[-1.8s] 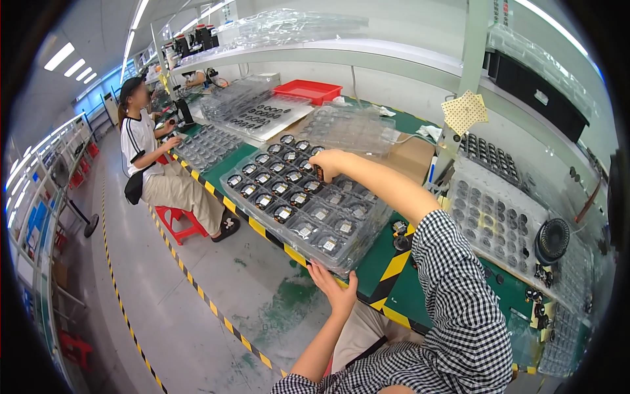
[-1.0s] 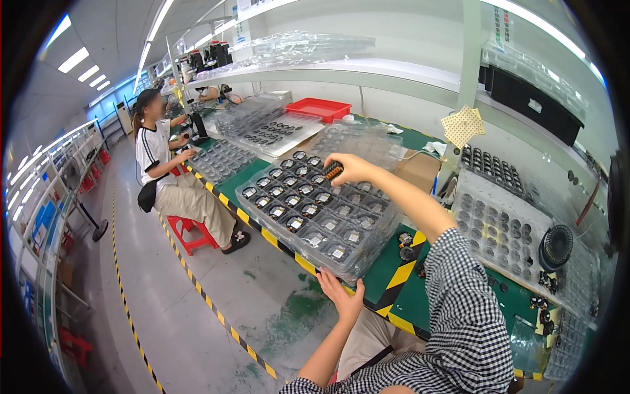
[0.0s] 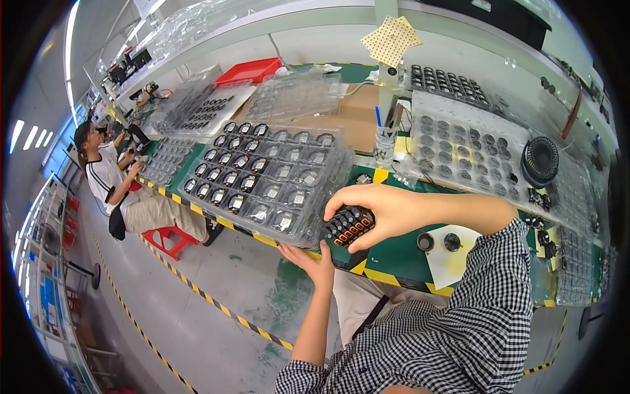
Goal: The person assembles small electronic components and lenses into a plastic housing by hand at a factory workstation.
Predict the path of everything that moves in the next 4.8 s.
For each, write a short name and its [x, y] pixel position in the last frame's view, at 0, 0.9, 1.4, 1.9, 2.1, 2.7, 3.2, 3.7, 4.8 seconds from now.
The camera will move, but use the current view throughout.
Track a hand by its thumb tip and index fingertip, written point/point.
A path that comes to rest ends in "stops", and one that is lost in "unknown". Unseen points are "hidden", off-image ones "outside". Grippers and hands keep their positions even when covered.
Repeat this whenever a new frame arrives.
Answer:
stack of black round components: [348, 226] [368, 222] stops
stack of black round components: hidden [256, 164] [255, 161] [244, 184] [233, 184] [219, 185] [209, 192] [228, 176] [239, 162]
right hand: [354, 247]/[331, 217] [266, 170]/[252, 165] [265, 173]/[248, 160] [256, 192]/[240, 182] [246, 195]/[228, 185] [232, 199]/[215, 186] [226, 206]/[213, 193] [239, 186]/[222, 177] [248, 173]/[234, 161]

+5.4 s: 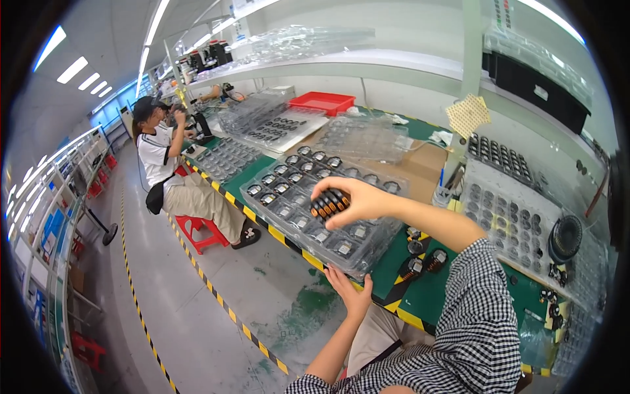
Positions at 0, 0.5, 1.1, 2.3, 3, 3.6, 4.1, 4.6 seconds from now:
stack of black round components: [330, 204] [411, 276] [432, 280] [430, 284] [432, 282] hidden hidden hidden
stack of black round components: hidden hidden hidden hidden hidden [327, 158] [315, 172] [317, 152]
right hand: [329, 228]/[315, 199] [410, 305]/[390, 266] [432, 308]/[416, 271] [432, 297]/[425, 276] [349, 187]/[340, 177] [336, 168]/[323, 158] [327, 185]/[315, 171] [321, 161]/[309, 151]

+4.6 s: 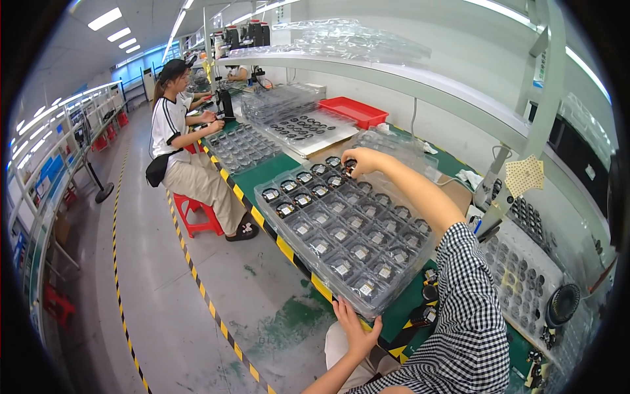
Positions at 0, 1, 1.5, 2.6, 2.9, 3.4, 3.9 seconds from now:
stack of black round components: [349, 166] [326, 179] [311, 187] [294, 193] [293, 193] [303, 186] [292, 194]
right hand: [352, 178]/[340, 164] [335, 190]/[321, 174] [321, 202]/[306, 184] [302, 210]/[294, 193] [302, 210]/[293, 192] [302, 203]/[298, 182] [301, 209]/[294, 190]

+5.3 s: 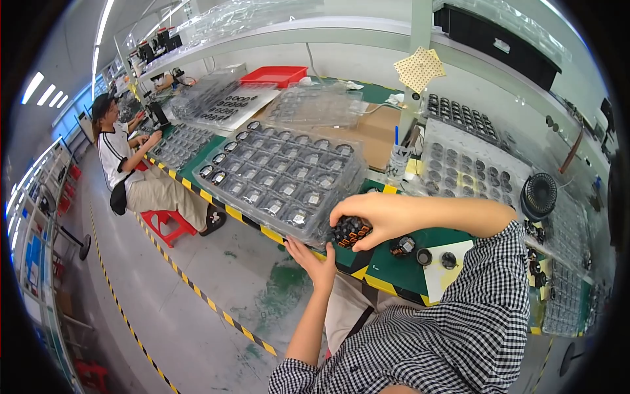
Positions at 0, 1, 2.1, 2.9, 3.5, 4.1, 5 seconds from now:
stack of black round components: [350, 231] [345, 243] hidden hidden hidden hidden [352, 242]
stack of black round components: hidden hidden [254, 128] [244, 137] [231, 148] [216, 160] [217, 176]
right hand: [358, 246]/[336, 223] [358, 254]/[339, 238] [256, 131]/[249, 129] [250, 143]/[239, 137] [237, 154]/[227, 149] [224, 170]/[211, 160] [225, 187]/[214, 173]

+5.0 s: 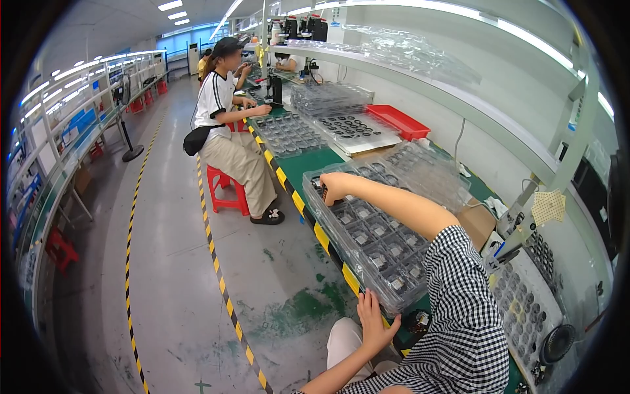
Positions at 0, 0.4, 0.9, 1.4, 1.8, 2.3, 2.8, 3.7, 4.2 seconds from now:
stack of black round components: [324, 191] [322, 191] [316, 176] [311, 177] [324, 166] [393, 244] [474, 315] [415, 340] [415, 328]
clear plastic compartment tray: [375, 223] [375, 223] [375, 223] [375, 223] [375, 223] [375, 223] [375, 223] [390, 223] [394, 210]
right hand: [328, 207]/[322, 186] [328, 208]/[329, 192] [314, 189]/[311, 172] [317, 194]/[313, 176] [321, 181]/[321, 158] [392, 272]/[381, 233] [469, 342]/[468, 302] [409, 357]/[414, 345] [410, 347]/[413, 328]

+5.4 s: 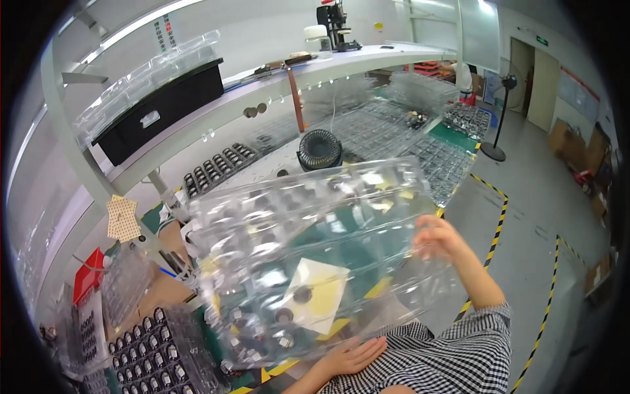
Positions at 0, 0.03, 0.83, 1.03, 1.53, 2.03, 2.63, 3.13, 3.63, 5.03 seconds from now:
clear plastic compartment tray: [317, 261] [332, 253] [391, 136] [381, 136] [375, 135] [379, 133] [371, 137] stops
left hand: [367, 355]/[383, 345] [368, 353]/[383, 343] [379, 343]/[390, 326] [378, 342]/[384, 331] [380, 339]/[382, 335] [378, 344]/[380, 341] [373, 343]/[374, 340] outside outside [378, 300]/[380, 291]
right hand: [427, 232]/[417, 223] [441, 229]/[433, 220] [431, 152]/[428, 150] [415, 146]/[413, 151] [411, 142]/[412, 150] [417, 136]/[413, 146] [441, 272]/[427, 276] [503, 303]/[499, 318] [528, 307]/[520, 317] [313, 192]/[314, 190]

